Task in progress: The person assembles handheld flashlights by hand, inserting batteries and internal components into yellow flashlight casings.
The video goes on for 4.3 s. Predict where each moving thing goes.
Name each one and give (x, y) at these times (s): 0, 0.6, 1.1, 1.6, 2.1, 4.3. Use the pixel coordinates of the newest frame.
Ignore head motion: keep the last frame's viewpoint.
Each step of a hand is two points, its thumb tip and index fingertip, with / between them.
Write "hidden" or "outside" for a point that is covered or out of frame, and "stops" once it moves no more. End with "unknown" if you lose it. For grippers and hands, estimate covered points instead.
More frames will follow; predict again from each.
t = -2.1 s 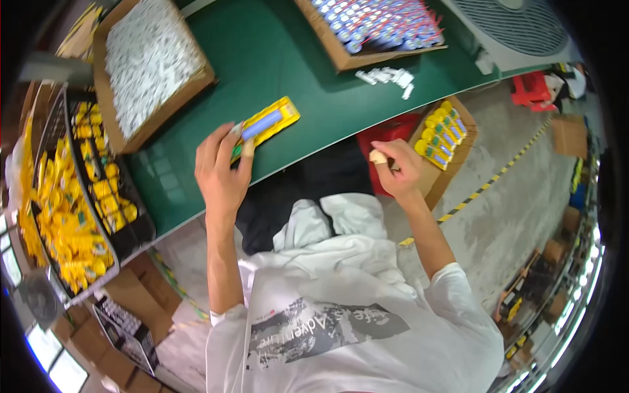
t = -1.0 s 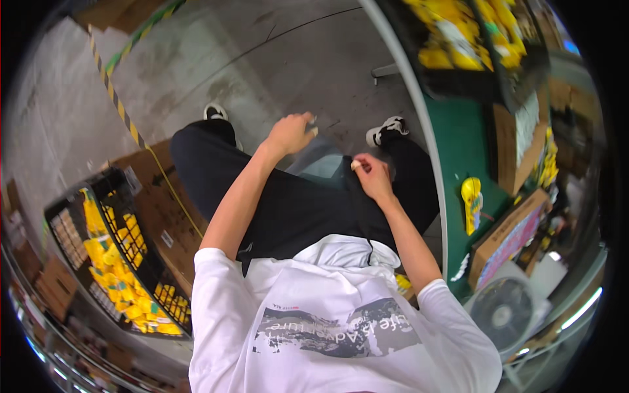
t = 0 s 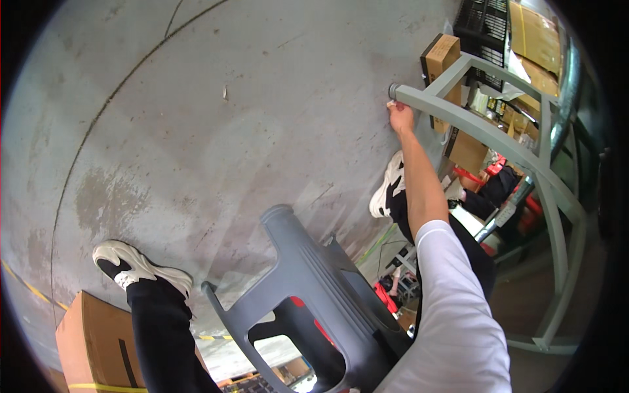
yellow flashlight casing with battery: (496, 345) (496, 345) (496, 345) (496, 345) (492, 349) (534, 203)
small white plastic clip: (389, 104) (55, 348) hidden outside (494, 366) hidden
right hand: (386, 102)/(392, 103) (92, 175)/(100, 155) unknown

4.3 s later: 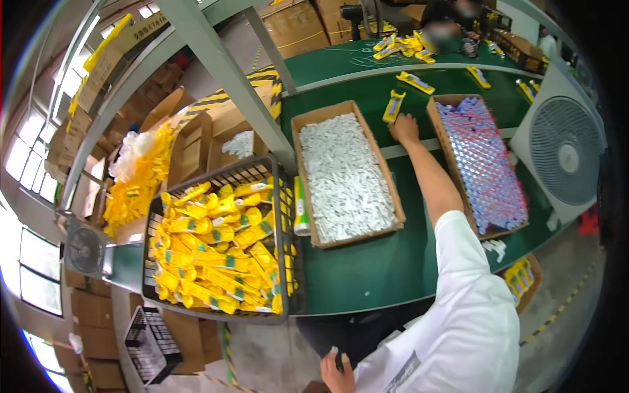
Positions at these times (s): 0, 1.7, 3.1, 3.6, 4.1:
yellow flashlight casing with battery: (393, 106) (392, 83) (380, 87) stops
left hand: (348, 356)/(338, 351) (337, 362)/(327, 356) (216, 343)/(214, 344) (233, 269)/(228, 249) (225, 264)/(218, 242)
right hand: (391, 123)/(399, 119) (386, 82)/(392, 79) (353, 114)/(346, 103) (424, 274)/(424, 269) (425, 270)/(424, 265)

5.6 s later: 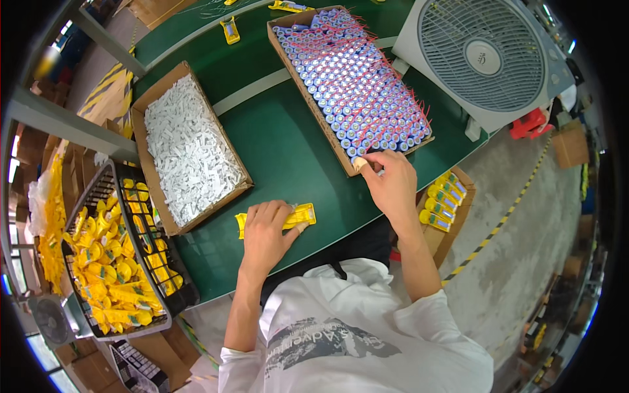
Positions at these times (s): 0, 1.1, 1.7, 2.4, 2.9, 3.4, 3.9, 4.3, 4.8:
yellow flashlight casing: (278, 219) (267, 226) (271, 225) (274, 227) (287, 222) stops
blue battery with wires: (371, 163) (283, 220) (283, 221) (275, 227) (289, 222) stops
small white plastic clip: hidden hidden hidden hidden hidden (399, 192) (330, 207) (317, 208) (322, 211)
left hand: (302, 226)/(292, 212) (294, 224)/(291, 214) (276, 225)/(271, 221) (275, 237)/(269, 227) (274, 233)/(268, 226) (280, 231)/(274, 223) (281, 232)/(274, 226) (283, 231)/(275, 225) (286, 235)/(278, 227)
right hand: (363, 163)/(368, 159) (297, 228)/(292, 211) (303, 224)/(292, 211) (296, 234)/(275, 208) (400, 205)/(403, 189) (402, 206)/(400, 200) (338, 208)/(333, 201) (324, 205)/(319, 201) (322, 207)/(323, 205)

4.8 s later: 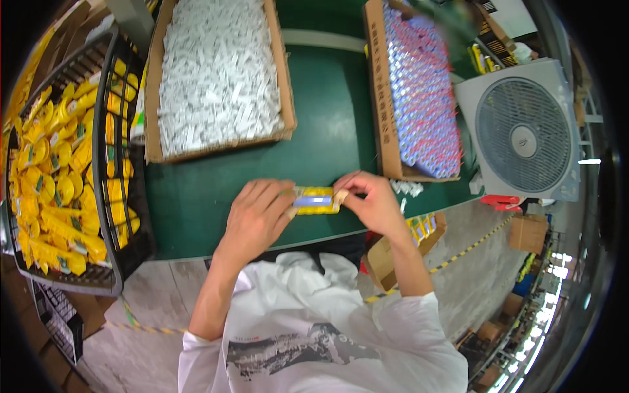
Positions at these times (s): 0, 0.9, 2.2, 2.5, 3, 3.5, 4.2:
yellow flashlight casing: (307, 200) (337, 143) outside stops
blue battery with wires: (313, 200) (344, 158) outside outside outside hidden hidden
yellow flashlight casing: hidden hidden hidden (37, 94) (287, 216) (317, 206) (327, 206)
left hand: (291, 210)/(289, 199) (314, 195)/(327, 171) (81, 123)/(86, 90) unknown
right hand: (338, 193)/(338, 192) (337, 186)/(359, 167) (293, 54)/(297, 38) (363, 235)/(367, 226) (424, 171)/(428, 168) (429, 162)/(432, 164) (428, 174)/(431, 161)

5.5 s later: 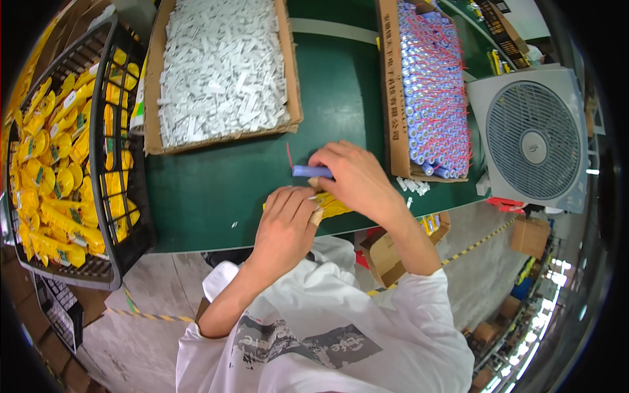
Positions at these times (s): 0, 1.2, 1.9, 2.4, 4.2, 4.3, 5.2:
yellow flashlight casing: (314, 206) (313, 213) (308, 205) (310, 207) (288, 197) (288, 197) (292, 202)
blue battery with wires: (313, 172) (354, 204) (330, 213) (324, 209) (310, 196) (311, 197) (314, 203)
small white plastic clip: (409, 202) (409, 202) (409, 202) (409, 202) (356, 219) (354, 218) (337, 195)
left hand: (315, 215)/(313, 209) (308, 225)/(310, 224) (309, 223)/(308, 219) (299, 218)/(299, 216) (301, 205)/(297, 180) (301, 204)/(298, 180) (305, 209)/(302, 179)
right hand: (318, 181)/(316, 165) (338, 220)/(343, 204) (333, 218)/(335, 202) (332, 219)/(327, 202) (359, 227)/(363, 214) (357, 224)/(360, 211) (346, 194)/(341, 188)

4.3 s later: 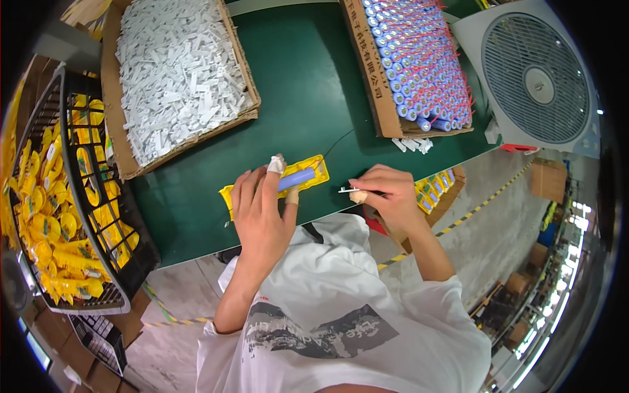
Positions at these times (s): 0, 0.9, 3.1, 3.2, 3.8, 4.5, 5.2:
yellow flashlight casing: (278, 183) (285, 186) outside outside outside stops
blue battery with wires: (296, 179) (304, 183) hidden hidden outside stops
small white plastic clip: (349, 191) (319, 172) hidden hidden hidden hidden hidden
cardboard tray of blue batteries: (414, 57) (414, 57) (414, 57) (414, 57) (414, 57) (376, 45) (353, 47)
left hand: (288, 189)/(275, 165) (293, 192)/(278, 163) (248, 227)/(231, 211) (252, 228)/(237, 212) (317, 47)/(311, 22) (325, 24)/outside (291, 106)/(263, 85)
right hand: (354, 196)/(354, 182) (333, 168)/(327, 161) outside unknown

